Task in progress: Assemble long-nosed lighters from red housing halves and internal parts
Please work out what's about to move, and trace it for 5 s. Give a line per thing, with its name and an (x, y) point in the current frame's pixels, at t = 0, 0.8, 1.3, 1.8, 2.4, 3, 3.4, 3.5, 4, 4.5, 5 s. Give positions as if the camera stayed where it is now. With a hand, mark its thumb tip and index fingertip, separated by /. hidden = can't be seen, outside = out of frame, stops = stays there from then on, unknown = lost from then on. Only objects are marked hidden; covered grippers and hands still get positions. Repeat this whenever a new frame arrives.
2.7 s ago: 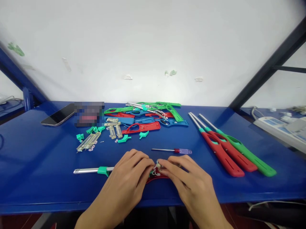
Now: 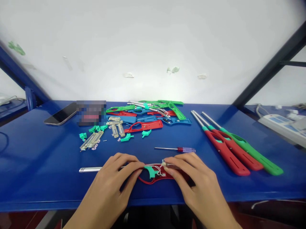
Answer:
red lighter body with metal nozzle: (152, 172) (154, 172) (157, 175) (159, 175) (159, 174) (159, 173) (154, 172) stops
clear lighter fuel tank: (171, 166) (172, 169) (172, 169) (172, 170) (173, 170) stops
red housing cover half: (146, 126) (146, 126) (146, 126) (146, 126) (146, 126) (146, 126) (146, 126) (146, 126) (147, 128) (150, 129) (159, 124)
left hand: (138, 167)/(146, 167) (142, 169)/(151, 161) (159, 177)/(167, 171) (159, 177)/(165, 175) (159, 178)/(167, 174) (159, 179)/(165, 178) (143, 143)/(146, 134) (138, 132)/(136, 126) (134, 128)/(134, 125) (137, 131)/(138, 130) (136, 129)/(139, 126)
right hand: (171, 166)/(165, 163) (171, 169)/(162, 165) (170, 170)/(162, 164) (169, 170)/(160, 165) (168, 169)/(158, 163) (169, 168)/(162, 165) (171, 167)/(164, 161) (172, 166)/(165, 162) (174, 164)/(166, 162) (173, 164)/(166, 163) (183, 163)/(192, 137)

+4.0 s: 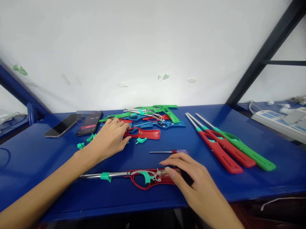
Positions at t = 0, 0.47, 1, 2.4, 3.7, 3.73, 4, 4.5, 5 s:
red housing cover half: (142, 134) (145, 135) (150, 130) (159, 177) stops
left hand: (130, 135)/(130, 132) (133, 138)/(134, 136) (128, 137)/(132, 134) (125, 176)/(139, 174) (119, 177)/(141, 170) (119, 177)/(142, 170) (118, 177)/(142, 169) (118, 177)/(141, 170) (131, 180)/(139, 172)
right hand: (167, 168)/(160, 167) (166, 167)/(160, 167) (174, 166)/(180, 140) (173, 182)/(174, 163) (174, 180)/(173, 156) (175, 180)/(173, 155) (178, 179)/(166, 166) (175, 179)/(166, 168) (176, 179)/(170, 169)

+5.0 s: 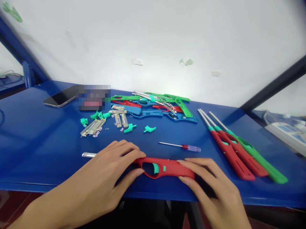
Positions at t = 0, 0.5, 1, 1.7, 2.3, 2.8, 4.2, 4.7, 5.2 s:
red housing cover half: (167, 167) (166, 168) (162, 170) (162, 174) (160, 170) (162, 173) (160, 173) (164, 173) (162, 172)
left hand: (139, 167)/(147, 160) (138, 166)/(154, 159) (139, 168)/(157, 161) (140, 163)/(153, 168) (142, 164)/(150, 159) (139, 164)/(148, 165) (145, 171)/(152, 157) (143, 167)/(152, 164) (140, 164)/(154, 162)
right hand: (188, 175)/(181, 163) (187, 176)/(181, 167) (170, 178)/(166, 165) (170, 178)/(164, 169) (168, 176)/(164, 166) (168, 177)/(169, 169) (164, 175)/(158, 165) (164, 176)/(161, 165) (168, 175)/(161, 165)

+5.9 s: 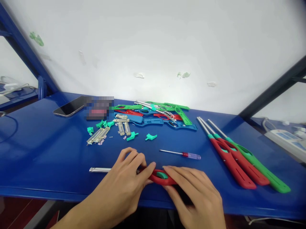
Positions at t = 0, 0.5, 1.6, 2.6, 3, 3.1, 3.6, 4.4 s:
red lighter body with metal nozzle: (160, 178) (159, 178) (155, 170) (157, 169) (156, 174) (158, 173) (160, 177) (162, 183)
red housing cover half: (167, 177) (167, 177) (167, 174) (170, 175) (171, 181) (174, 178) (175, 179) (171, 180)
left hand: (145, 170)/(158, 166) (149, 174)/(157, 167) (138, 167)/(141, 161) (141, 162)/(143, 163) (138, 165)/(146, 157) (139, 165)/(147, 158) (139, 169)/(151, 164) (147, 175)/(156, 174)
right hand: (169, 179)/(165, 171) (170, 179)/(166, 170) (167, 176)/(167, 169) (170, 176)/(165, 165) (165, 188)/(167, 167) (170, 181)/(169, 164) (175, 181)/(170, 172) (172, 180)/(166, 172)

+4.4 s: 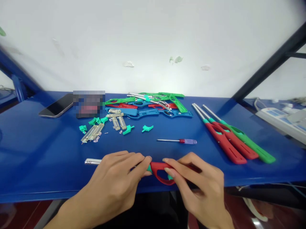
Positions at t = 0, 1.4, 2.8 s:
red lighter body with metal nozzle: (160, 170) (160, 163) (160, 178)
red housing cover half: (168, 167) (171, 164) (171, 178)
left hand: (144, 166)/(154, 164) (141, 163)/(149, 155) (140, 170)/(147, 182)
right hand: (170, 166)/(163, 160) (178, 166)/(176, 159) (191, 181)/(177, 175)

